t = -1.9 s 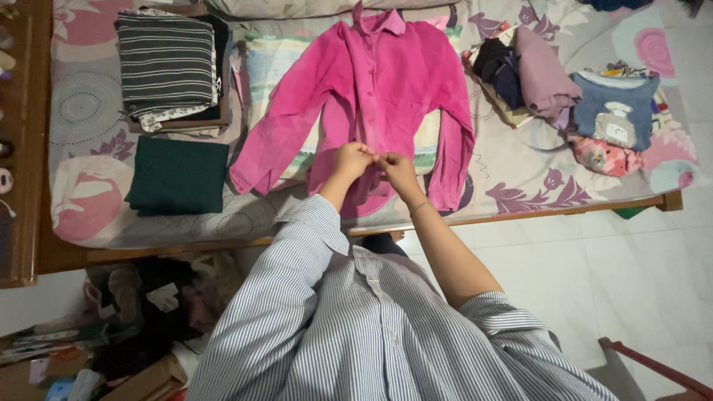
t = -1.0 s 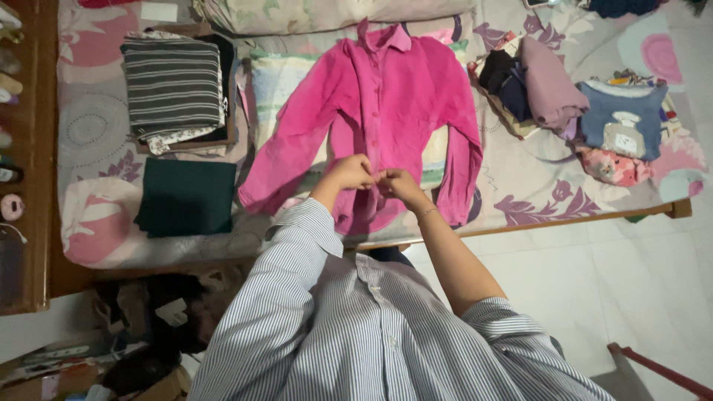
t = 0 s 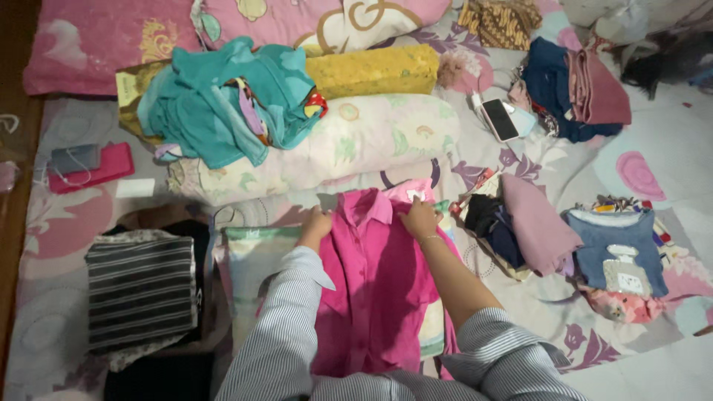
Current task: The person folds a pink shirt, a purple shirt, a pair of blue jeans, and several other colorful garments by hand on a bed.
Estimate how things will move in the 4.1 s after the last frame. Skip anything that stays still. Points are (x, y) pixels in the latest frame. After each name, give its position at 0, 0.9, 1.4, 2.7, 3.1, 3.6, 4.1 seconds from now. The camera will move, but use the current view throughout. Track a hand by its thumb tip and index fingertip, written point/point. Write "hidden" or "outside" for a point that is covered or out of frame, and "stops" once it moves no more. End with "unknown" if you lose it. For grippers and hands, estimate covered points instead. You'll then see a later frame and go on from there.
bright pink button-up shirt: (371, 278) (472, 223) (532, 126) (352, 261) (356, 263) (347, 263) (339, 261)
left hand: (332, 206)/(318, 205) (429, 100)/(433, 93) (377, 88)/(384, 83) (397, 340)/(395, 307) (398, 341)/(382, 323) (372, 326)/(370, 319) (376, 326)/(372, 322)
right hand: (399, 215)/(414, 197) (623, 159)/(614, 146) unknown

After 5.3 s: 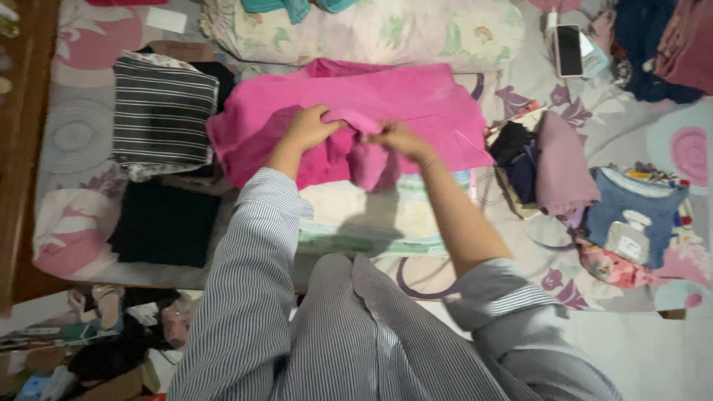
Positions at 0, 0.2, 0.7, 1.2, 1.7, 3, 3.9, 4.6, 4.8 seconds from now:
bright pink button-up shirt: (351, 125) (346, 122) (347, 127) (351, 129) (351, 138) (357, 168) (358, 170) (365, 164) (360, 162)
left hand: (343, 127)/(329, 114) (318, 148)/(305, 127) (272, 150)/(273, 143) (284, 173)/(283, 163) (316, 181)/(335, 163) (320, 207)/(308, 186) (367, 189)/(366, 169) (352, 124)/(350, 111) (347, 121)/(341, 107)
right hand: (366, 140)/(366, 129) (377, 82)/(386, 73) (400, 49)/(397, 44) (436, 153)/(437, 145) (402, 160)/(395, 160) (427, 198)/(428, 174) (397, 169)/(405, 150) (393, 117)/(400, 107) (409, 110)/(415, 104)

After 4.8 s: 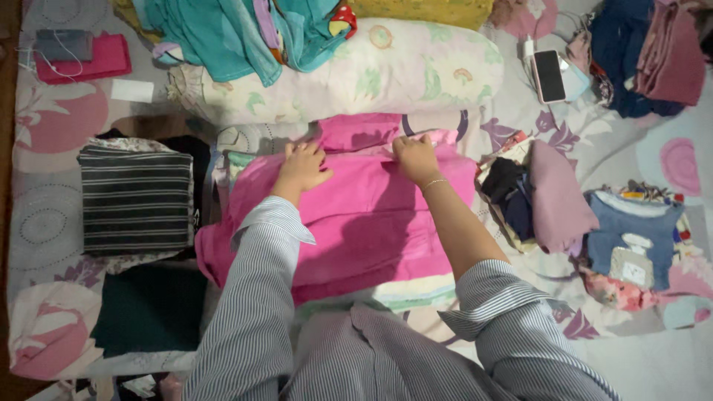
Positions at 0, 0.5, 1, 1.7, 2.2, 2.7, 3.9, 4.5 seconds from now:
bright pink button-up shirt: (348, 214) (343, 236) (341, 244) (340, 233) (338, 230) (346, 240) stops
left hand: (330, 176)/(322, 161) (324, 242)/(318, 226) (361, 258)/(351, 235) (286, 177)/(284, 161) (252, 200)/(252, 208) (281, 281)/(276, 268) (274, 230)/(262, 222) (361, 246)/(356, 216)
right hand: (393, 155)/(398, 150) (417, 214)/(415, 205) (402, 223)/(408, 215) (343, 147)/(336, 148) (358, 152)/(336, 153) (319, 241)/(297, 263) (440, 214)/(445, 210) (373, 225)/(375, 203)

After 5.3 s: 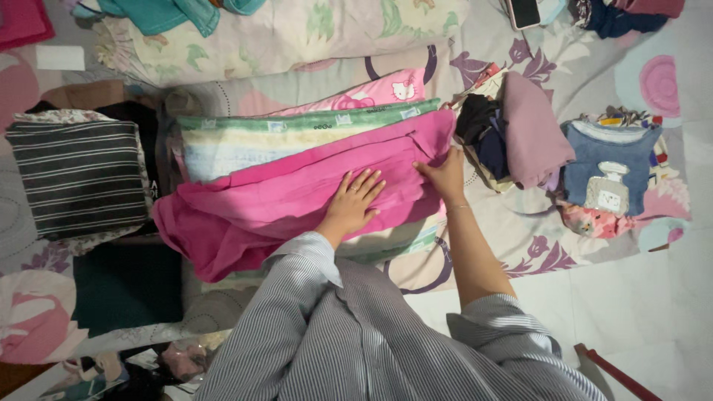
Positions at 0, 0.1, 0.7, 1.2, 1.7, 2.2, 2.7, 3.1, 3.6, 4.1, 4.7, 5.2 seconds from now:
bright pink button-up shirt: (317, 192) (316, 190) (312, 196) (298, 195) (274, 188) (266, 191) (268, 187) (248, 180) (267, 146) (283, 176) (178, 136) (91, 111)
left hand: (378, 211)/(383, 180) (379, 211)/(383, 180) (379, 213)/(381, 181) (387, 170)/(377, 152) (255, 171)/(278, 158) (243, 195)/(215, 180) (215, 188)/(189, 182) (231, 156)/(259, 168) (200, 162)/(225, 148) (262, 192)/(252, 179) (149, 139)/(133, 106) (68, 125)/(8, 112)
right hand: (415, 163)/(440, 150) (416, 163)/(437, 153) (411, 170)/(423, 163) (398, 170)/(402, 159) (271, 202)/(275, 177) (263, 197)/(251, 172) (315, 152)/(326, 131) (276, 180)/(263, 148) (271, 240)/(234, 227) (312, 184)/(332, 158) (214, 141)/(212, 110) (150, 119)/(155, 87)

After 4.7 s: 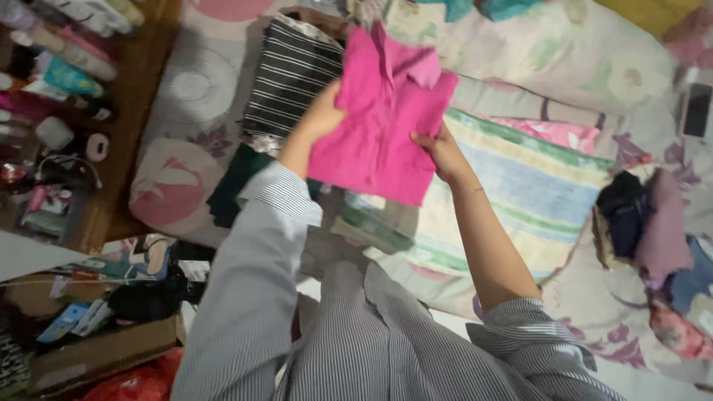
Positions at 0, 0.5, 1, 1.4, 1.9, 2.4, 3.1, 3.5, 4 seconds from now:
bright pink button-up shirt: (381, 117) (309, 60) (303, 58) (309, 78) (305, 135) stops
mauve purple collared shirt: (664, 228) (664, 228) (664, 228) (664, 228) (664, 228) (632, 251) (675, 222) (630, 229) (619, 224)
left hand: (344, 108)/(349, 78) (294, 70)/(264, 41) (316, 96)/(307, 66) (349, 119)/(338, 84) (499, 217)/(493, 207) (537, 236)/(534, 232) (665, 210)/(690, 181) (664, 168)/(657, 170) (651, 252)/(673, 185)
right hand: (412, 135)/(418, 110) (345, 92)/(364, 70) (317, 90)/(327, 60) (376, 159)/(385, 131) (486, 245)/(504, 220) (599, 265)/(606, 274) outside (690, 249)/outside outside

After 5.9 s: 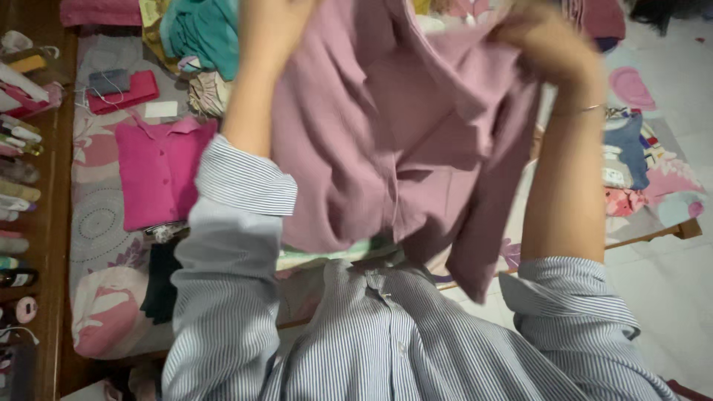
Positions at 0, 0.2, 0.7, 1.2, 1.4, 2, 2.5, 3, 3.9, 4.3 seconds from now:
mauve purple collared shirt: (396, 134) (366, 191) (374, 216) (375, 226) (373, 215) (375, 191) (371, 205) stops
left hand: (309, 18)/(294, 21) (328, 111)/(319, 106) (355, 175)/(344, 180) (357, 184)/(352, 190) (351, 168)/(351, 171) (309, 125)/(316, 124) (363, 178)/(360, 179) (359, 177)/(361, 180) (362, 168)/(364, 167) (365, 172)/(365, 169)
right hand: (484, 54)/(479, 53) (439, 123)/(442, 108) (362, 202)/(380, 179) (385, 171)/(389, 169) (388, 159)/(393, 165) (420, 119)/(421, 112) (372, 174)/(371, 175) (368, 177)/(371, 178) (369, 161)/(370, 164) (369, 161)/(370, 167)

